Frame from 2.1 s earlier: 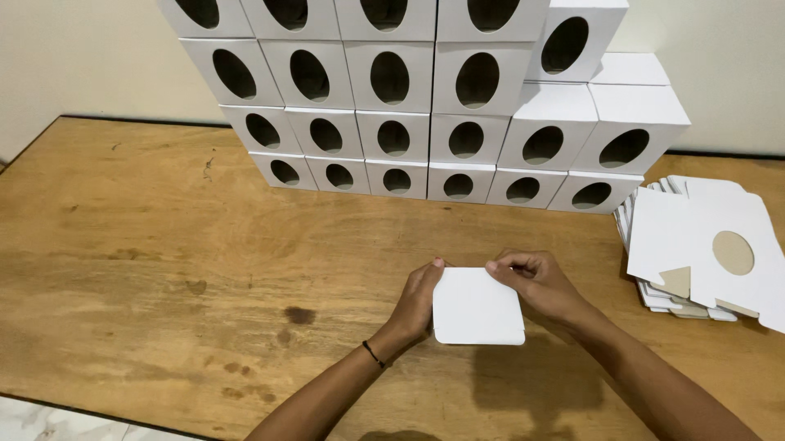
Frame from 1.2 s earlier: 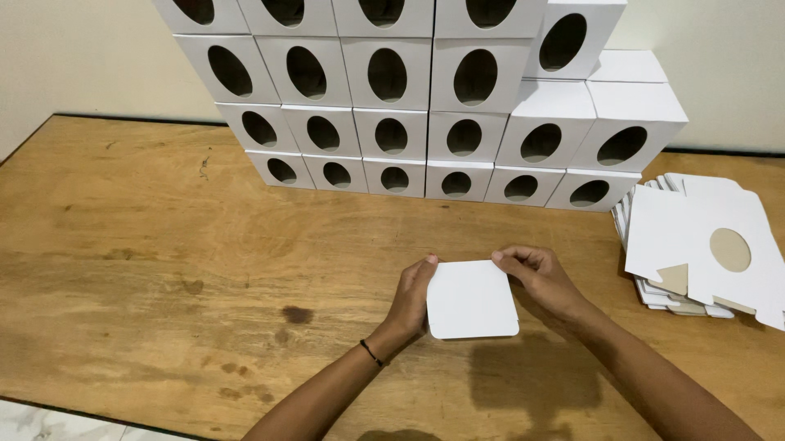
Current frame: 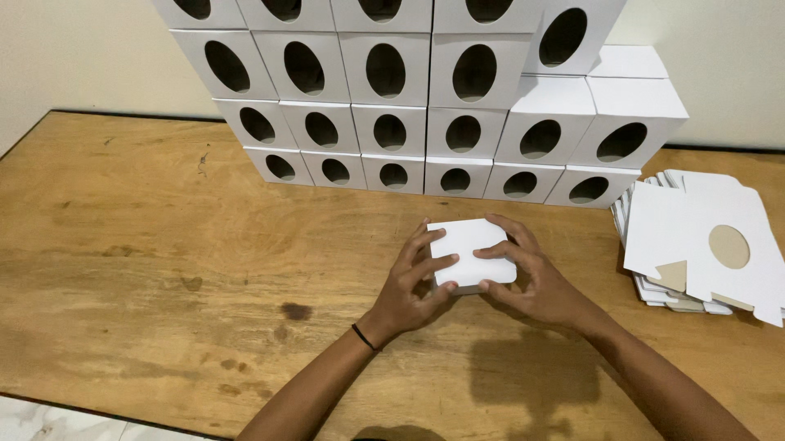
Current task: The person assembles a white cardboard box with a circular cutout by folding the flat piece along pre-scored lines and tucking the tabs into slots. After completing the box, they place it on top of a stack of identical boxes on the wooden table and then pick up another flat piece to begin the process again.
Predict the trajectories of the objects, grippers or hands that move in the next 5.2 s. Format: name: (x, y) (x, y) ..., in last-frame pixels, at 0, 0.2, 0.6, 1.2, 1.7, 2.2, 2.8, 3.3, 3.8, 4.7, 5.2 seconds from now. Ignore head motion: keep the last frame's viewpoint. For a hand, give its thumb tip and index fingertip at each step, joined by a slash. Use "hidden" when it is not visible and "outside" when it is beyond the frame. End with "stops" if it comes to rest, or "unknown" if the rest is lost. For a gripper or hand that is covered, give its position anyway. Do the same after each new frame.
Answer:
left hand: (457, 285)/(461, 260) (454, 280)/(461, 261) (453, 277)/(460, 264) (457, 275)/(461, 267) (461, 281)/(459, 270) (464, 280)/(461, 271) (457, 275)/(460, 270) (458, 293)/(435, 224) (455, 294)/(435, 222) (456, 293)/(436, 221) (454, 293)/(441, 229)
right hand: (482, 290)/(475, 260) (478, 287)/(474, 262) (470, 279)/(464, 271) (461, 277)/(460, 272) (465, 278)/(461, 275) (473, 275)/(472, 272) (488, 271)/(483, 264) (499, 270)/(491, 258) (481, 274)/(473, 269) (491, 282)/(474, 270) (501, 302)/(489, 225)

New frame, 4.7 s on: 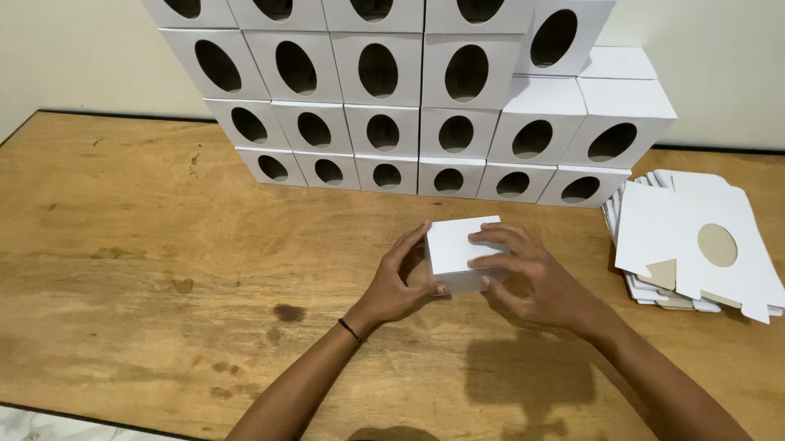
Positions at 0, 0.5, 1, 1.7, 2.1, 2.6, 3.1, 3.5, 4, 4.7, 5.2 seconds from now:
white cardboard box with oval cutout: (466, 255) (470, 260) (469, 249) (464, 260) (486, 247) (656, 103) (601, 53) (590, 51) (584, 50) (583, 51) (615, 52)
left hand: (450, 293)/(430, 221) (448, 292)/(434, 229) (436, 257)/(428, 227) (419, 262)/(439, 240) (437, 253)/(430, 240) (442, 266)/(446, 273) stops
right hand: (484, 282)/(468, 269) (494, 301)/(482, 225) (503, 263)/(507, 206) (489, 266)/(496, 207) (509, 247)/(507, 223) (646, 136)/(662, 121) (598, 79)/(616, 58) (588, 75)/(609, 61) (583, 72)/(611, 53) (577, 74)/(614, 51) (604, 112)/(651, 75)

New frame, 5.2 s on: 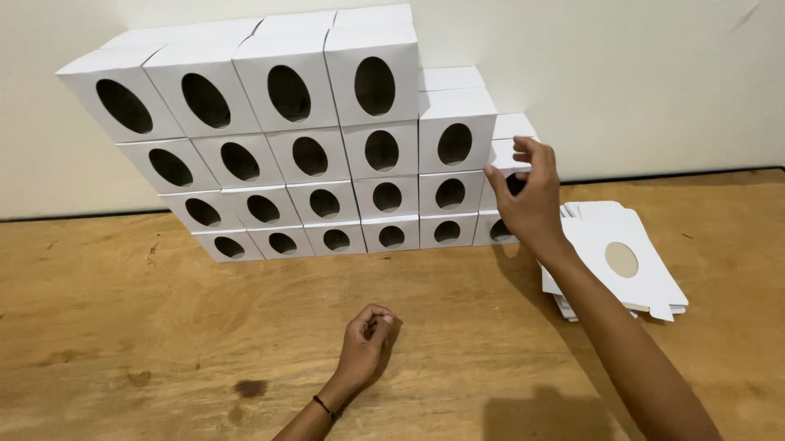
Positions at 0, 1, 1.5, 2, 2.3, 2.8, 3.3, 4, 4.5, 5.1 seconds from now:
flat white cardboard box blank: (608, 257) (591, 254) (595, 278) (631, 285) (647, 303) (527, 330) (471, 334) (478, 362) (475, 326) (470, 335)
left hand: (389, 315)/(395, 322) (539, 277)/(527, 275) (537, 302)/(534, 300) (570, 340)/(578, 336) (582, 381)/(590, 346) (497, 327)/(475, 272) (443, 343)/(447, 323) (437, 330)/(455, 331) (428, 317)/(442, 311) (410, 318)/(431, 326)
right hand: (490, 169)/(515, 140) (578, 294)/(596, 269) (575, 315)/(605, 295) (599, 325)/(638, 296) (597, 364)/(614, 308) (560, 369)/(499, 321) (484, 338)/(483, 320) (528, 230)/(532, 214) (524, 244)/(518, 245) (509, 281)/(491, 308)

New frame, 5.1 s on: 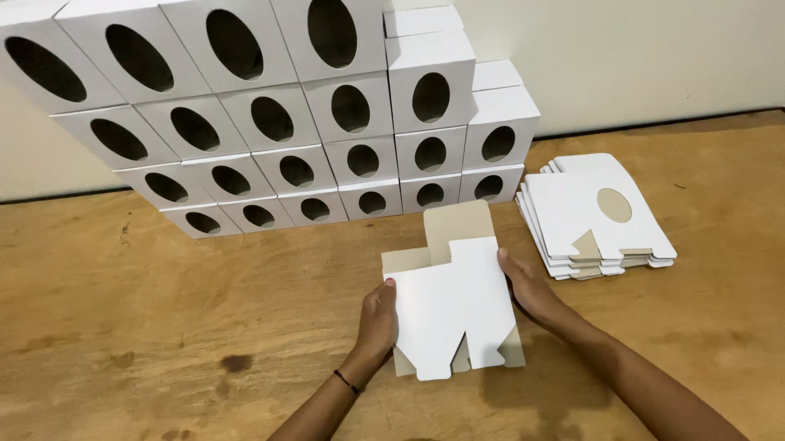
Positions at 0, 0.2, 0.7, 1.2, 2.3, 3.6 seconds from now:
flat white cardboard box blank: (450, 299) (452, 304) (455, 310) (452, 286) (441, 254) (439, 244)
left hand: (390, 285)/(413, 292) (384, 280)/(414, 290) (384, 285)/(406, 302) (385, 282)/(406, 304) (380, 279)/(403, 307) (387, 282)/(395, 270)
right hand: (489, 242)/(472, 270) (495, 255)/(488, 282) (498, 255)/(488, 281) (502, 248)/(481, 271) (501, 261)/(498, 294) (507, 268)/(507, 295)

